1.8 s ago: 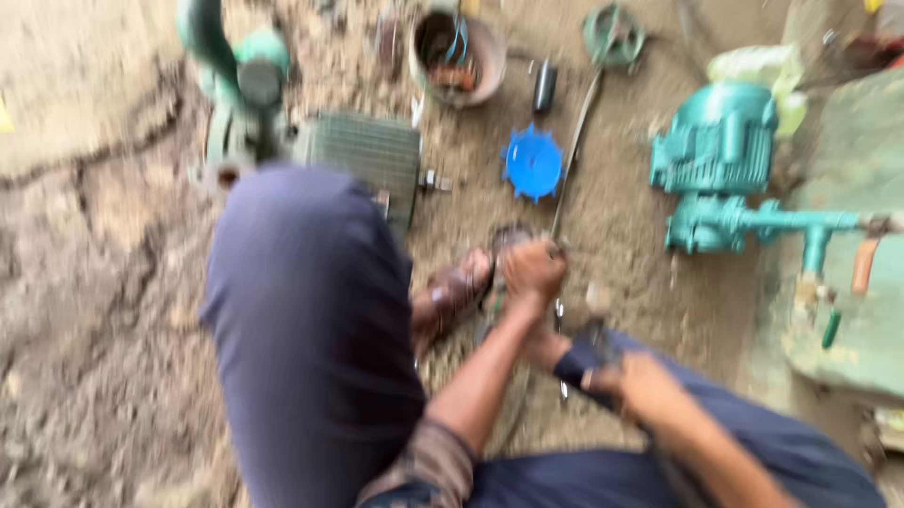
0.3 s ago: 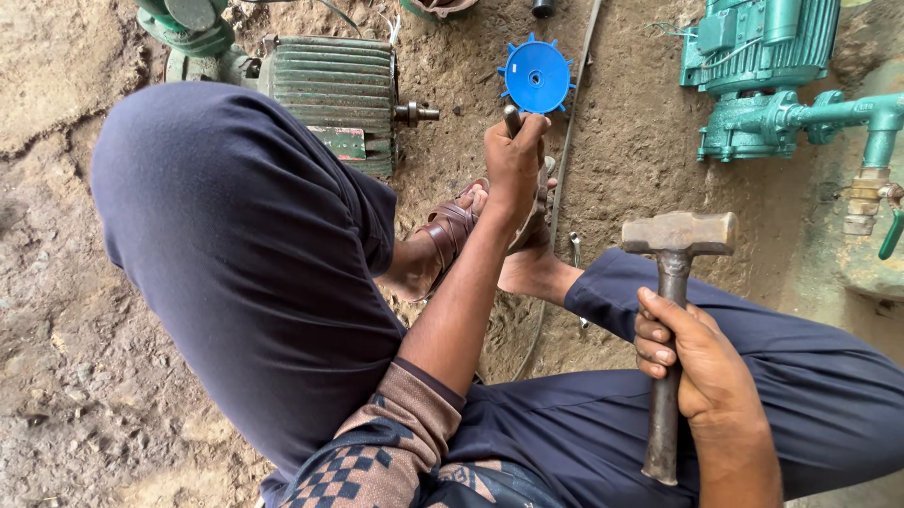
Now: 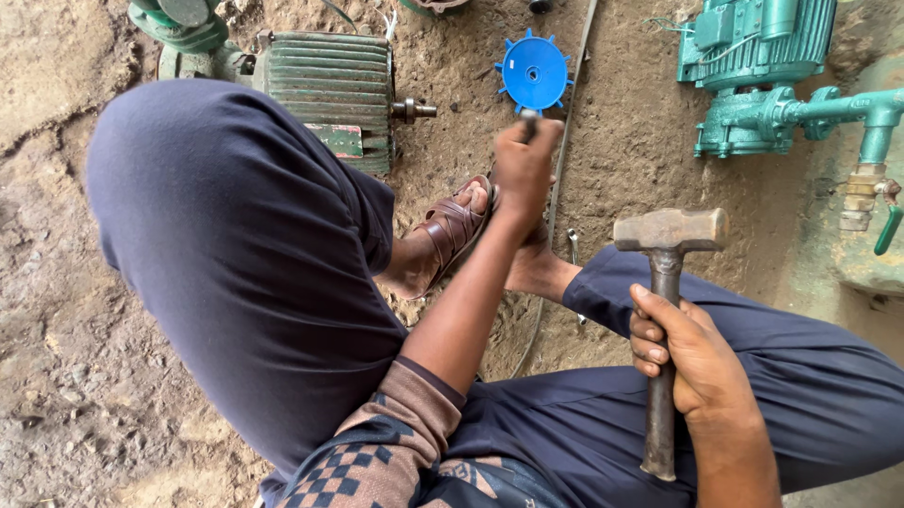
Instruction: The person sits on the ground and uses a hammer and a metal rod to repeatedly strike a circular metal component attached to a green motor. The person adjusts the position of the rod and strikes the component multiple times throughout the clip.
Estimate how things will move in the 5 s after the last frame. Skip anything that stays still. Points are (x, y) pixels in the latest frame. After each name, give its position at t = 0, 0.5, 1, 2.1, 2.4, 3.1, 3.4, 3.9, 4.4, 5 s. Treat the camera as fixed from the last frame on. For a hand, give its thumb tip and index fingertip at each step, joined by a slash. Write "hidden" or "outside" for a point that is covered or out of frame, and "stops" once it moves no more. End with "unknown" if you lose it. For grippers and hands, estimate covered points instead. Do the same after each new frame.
hammer: (665, 286) (679, 228) (670, 219) (723, 287) (694, 285) (658, 274) (688, 206) (655, 193) (724, 167) (675, 295)
metal rod: (528, 127) (595, 177) (588, 177) (579, 148) (526, 121) (531, 126) (578, 152) (575, 154) (587, 147) (660, 163)
left hand: (558, 123)/(561, 140) (612, 170)/(596, 178) (605, 170)/(588, 179) (600, 142)/(592, 150) (553, 114)/(549, 144) (553, 118)/(551, 147) (596, 144)/(578, 161) (599, 146)/(582, 160) (597, 145)/(586, 152) (670, 158)/(660, 151)
right hand: (640, 290)/(654, 313) (640, 251)/(662, 267) (633, 247)/(667, 272) (682, 300)/(704, 326) (659, 296)/(683, 320) (624, 290)/(638, 303) (630, 238)/(651, 252) (618, 224)/(653, 244) (638, 217)/(665, 224) (651, 300)/(658, 316)

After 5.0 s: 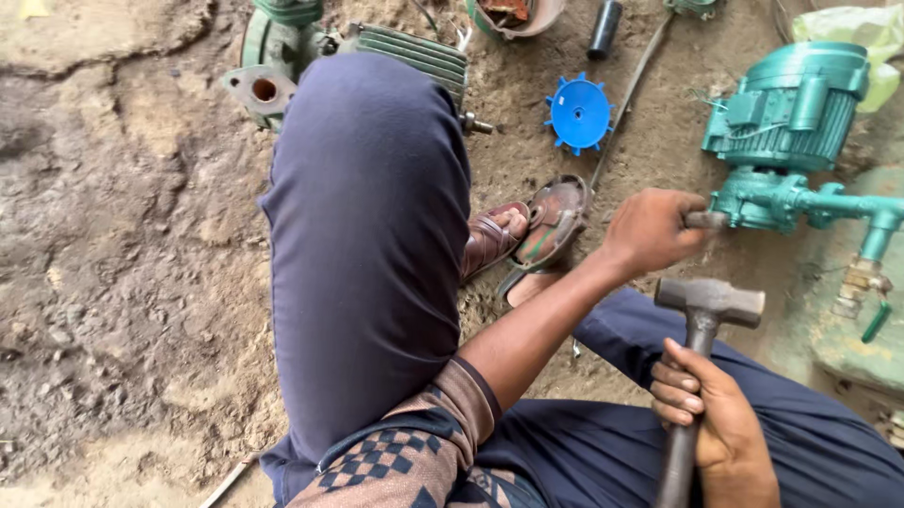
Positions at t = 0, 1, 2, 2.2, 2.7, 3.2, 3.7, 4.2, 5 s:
hammer: (699, 341) (684, 338) (681, 339) (676, 340) (675, 343) (676, 345) (664, 349) (665, 339) (667, 339)
metal rod: (699, 220) (587, 180) (605, 197) (556, 226) (560, 232) (556, 228) (651, 256) (552, 166) (585, 180)
round metal motor cover: (552, 223) (577, 250) (545, 216) (560, 204) (558, 206) (545, 229) stops
left hand: (711, 217)/(699, 210) (599, 212)/(578, 209) (621, 205)/(593, 207) (584, 242)/(556, 231) (565, 237)/(554, 239) (603, 224)/(578, 217) (699, 263)/(677, 256) (578, 162)/(572, 186) (610, 178)/(596, 205)
right hand: (675, 343)/(680, 359) (661, 337)/(666, 355) (661, 338)/(662, 357) (660, 338)/(660, 358) (659, 342)/(656, 362) (660, 339)/(658, 358) (649, 340)/(651, 358) stops

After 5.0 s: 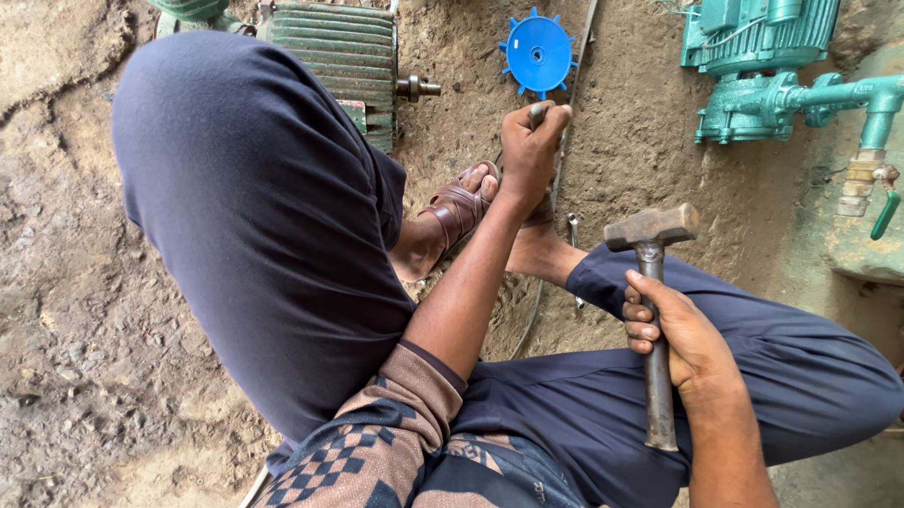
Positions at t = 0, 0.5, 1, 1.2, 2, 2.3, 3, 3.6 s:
hammer: (651, 275) (650, 275) (659, 256) (708, 228) (714, 204) (826, 227) (708, 241) (720, 272)
metal rod: (537, 116) (538, 114) (593, 159) (601, 164) (604, 167) (603, 165) (596, 166) (519, 157)
left hand: (564, 109)/(554, 141) (566, 107)/(553, 139) (614, 151)/(596, 165) (616, 159)/(593, 170) (619, 160)/(592, 173) (616, 161)/(598, 168) (609, 157)/(592, 165) (553, 160)/(517, 157)
right hand: (633, 275)/(635, 296) (633, 276)/(636, 298) (636, 268)/(643, 292) (659, 249)/(673, 278) (663, 236)/(691, 259) (735, 219)/(753, 234) (656, 269)/(673, 275) (671, 289)/(680, 301)

